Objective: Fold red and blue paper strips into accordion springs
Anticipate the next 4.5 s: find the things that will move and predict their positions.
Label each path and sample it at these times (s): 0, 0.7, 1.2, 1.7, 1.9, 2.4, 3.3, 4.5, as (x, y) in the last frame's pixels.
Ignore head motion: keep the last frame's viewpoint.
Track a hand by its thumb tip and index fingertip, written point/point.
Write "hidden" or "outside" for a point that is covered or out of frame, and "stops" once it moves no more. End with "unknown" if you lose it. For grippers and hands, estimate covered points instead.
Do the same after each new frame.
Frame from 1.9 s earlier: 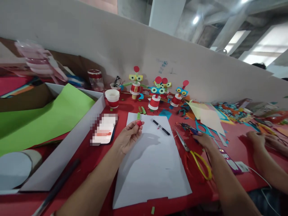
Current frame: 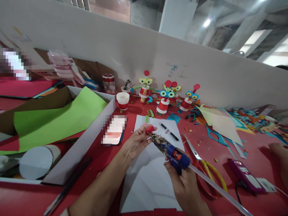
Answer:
red folded paper spring: (149, 129) (149, 129) (147, 127) (149, 128) (149, 128) (153, 132) (156, 132) (158, 131)
blue hot glue gun: (175, 154) (177, 153) (194, 142) (202, 136) stops
left hand: (151, 134)/(151, 126) (150, 133)/(150, 126) (147, 128)/(147, 125) (150, 130)/(149, 125) (151, 129)/(148, 125) (154, 134)/(152, 129) (156, 135)/(155, 131) (158, 135)/(156, 129)

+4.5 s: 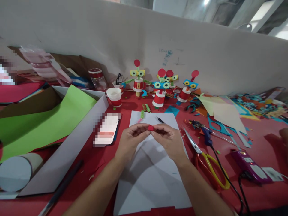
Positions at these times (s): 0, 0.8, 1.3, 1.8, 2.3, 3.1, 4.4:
red folded paper spring: (151, 128) (149, 129) (137, 126) hidden hidden (141, 129) (149, 129)
left hand: (151, 132)/(149, 126) (149, 132)/(148, 128) (136, 128)/(139, 124) unknown
right hand: (152, 133)/(151, 128) (151, 134)/(149, 129) (161, 122)/(158, 123) (153, 130)/(150, 132) (152, 131)/(149, 133) (154, 129)/(152, 132) (148, 137)/(150, 121)

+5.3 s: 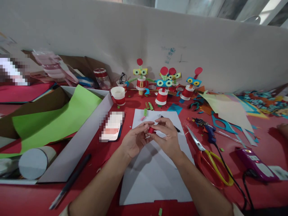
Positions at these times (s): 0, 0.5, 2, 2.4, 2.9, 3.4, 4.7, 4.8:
red folded paper spring: (151, 130) (141, 120) (141, 122) (148, 125) (153, 126) stops
left hand: (149, 124)/(152, 122) (143, 124)/(142, 117) (145, 123)/(145, 118) (149, 129)/(150, 119) (151, 129)/(152, 120) (149, 126)/(149, 122) (152, 126)/(149, 127) (153, 127)/(151, 128)
right hand: (151, 132)/(149, 128) (153, 130)/(154, 115) (154, 132)/(151, 125) (153, 127)/(148, 125) (151, 129)/(153, 124) (151, 129)/(153, 123) (153, 129)/(153, 123) (153, 130)/(151, 123)

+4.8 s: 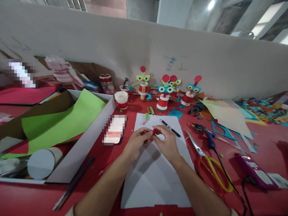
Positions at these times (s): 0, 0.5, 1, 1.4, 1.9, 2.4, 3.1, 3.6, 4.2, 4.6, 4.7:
red folded paper spring: (155, 131) (155, 124) stops
small pink paper piece: (144, 122) (144, 122) (144, 122) (145, 122) (149, 131) (154, 130) (153, 130) hidden hidden hidden hidden
left hand: (154, 131)/(152, 133) (141, 128)/(142, 128) (140, 128)/(141, 128) (145, 123)/(145, 123) (149, 128)/(147, 127) (153, 131)/(152, 132) (153, 132)/(153, 129) (140, 130)/(143, 128) (141, 131)/(143, 131) stops
right hand: (154, 134)/(152, 128) (159, 132)/(157, 124) (157, 136)/(152, 132) (155, 137)/(153, 129) (154, 135)/(151, 129) (152, 134)/(151, 128) (156, 137)/(152, 126) (160, 132)/(154, 128) (172, 107)/(175, 104) (179, 108)/(181, 106) (182, 109)/(183, 109)

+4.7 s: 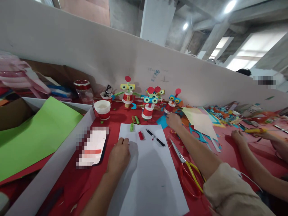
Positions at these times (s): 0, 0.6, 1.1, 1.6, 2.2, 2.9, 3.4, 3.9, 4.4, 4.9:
blue paper rectangle: (162, 121) (140, 160) (137, 162) (137, 149) (137, 147) (136, 149) (136, 149) (139, 152) (144, 157) (128, 146)
left hand: (126, 145)/(129, 144) outside (136, 179)/(136, 157) (135, 159)/(137, 150) (135, 153)/(134, 152) (133, 151)/(129, 147) (133, 150)/(127, 141) (137, 158)/(135, 158) (139, 165)/(140, 165) (129, 152)/(126, 156)
right hand: (166, 118)/(166, 117) (148, 158)/(150, 161) (146, 160)/(148, 149) (146, 148)/(141, 146) (143, 152)/(143, 154) (141, 152)/(145, 154) (143, 151)/(148, 146) (142, 155)/(146, 147) (150, 157)/(152, 153) (181, 168)/(180, 162)

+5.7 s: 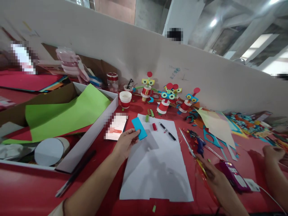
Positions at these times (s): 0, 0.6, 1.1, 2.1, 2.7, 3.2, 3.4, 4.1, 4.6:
blue paper rectangle: (139, 128) (139, 128) (140, 129) (143, 131) (146, 134) (144, 136) (142, 136) (144, 140) (146, 144)
red and yellow scissors: (194, 157) (163, 170) (163, 168) (160, 162) (159, 160) (155, 157) stops
left hand: (142, 130)/(137, 133) (142, 130)/(138, 132) (141, 130)/(139, 131) (147, 136)/(143, 134) (148, 138)/(145, 136) (144, 134)/(143, 134) (143, 134)/(142, 134) (145, 134)/(143, 136) (146, 138)/(140, 139)
right hand: (197, 173)/(193, 156) (182, 180)/(167, 175) (177, 176)/(160, 173) (173, 166)/(155, 168) (173, 162)/(155, 164) (169, 160)/(151, 161) (168, 159)/(151, 161) (169, 161)/(153, 163) (169, 159)/(156, 174)

